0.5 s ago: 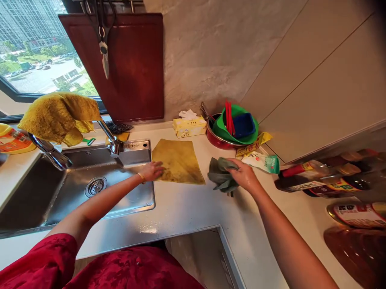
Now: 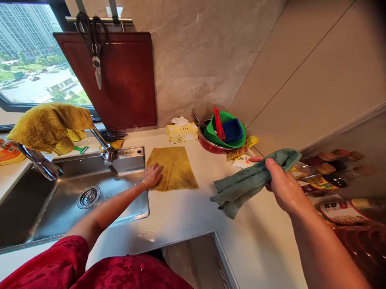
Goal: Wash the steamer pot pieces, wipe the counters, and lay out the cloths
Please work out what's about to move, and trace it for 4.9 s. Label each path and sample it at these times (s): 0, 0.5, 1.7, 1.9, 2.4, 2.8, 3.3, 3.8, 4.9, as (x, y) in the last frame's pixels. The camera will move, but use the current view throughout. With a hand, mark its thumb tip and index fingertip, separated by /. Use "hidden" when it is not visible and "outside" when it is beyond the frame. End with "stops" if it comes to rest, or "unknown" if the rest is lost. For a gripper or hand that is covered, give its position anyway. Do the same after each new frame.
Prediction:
grey-green cleaning cloth: (239, 192) (286, 217) (267, 202) (262, 198) (289, 260) (246, 210) (225, 197) (227, 199) (225, 196)

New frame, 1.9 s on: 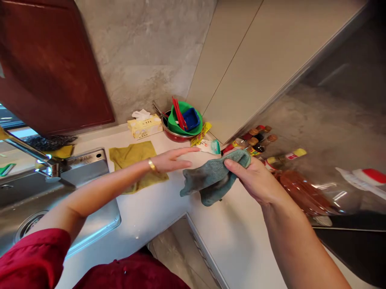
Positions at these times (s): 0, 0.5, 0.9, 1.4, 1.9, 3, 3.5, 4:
grey-green cleaning cloth: (212, 177) (234, 221) (206, 186) (192, 178) stops
left hand: (188, 165)/(195, 152) (177, 202)/(173, 202) (181, 162)/(182, 161) (171, 194)/(171, 178) (175, 192)/(171, 192) (166, 166)/(167, 158) (161, 230)/(166, 212) (34, 279)/(25, 263)
right hand: (224, 160)/(219, 164) (274, 222)/(270, 217) (235, 158)/(234, 159) (214, 192)/(216, 190) (216, 194)/(219, 197) (201, 185)/(198, 185) (206, 180)/(206, 180) (139, 171)/(144, 170)

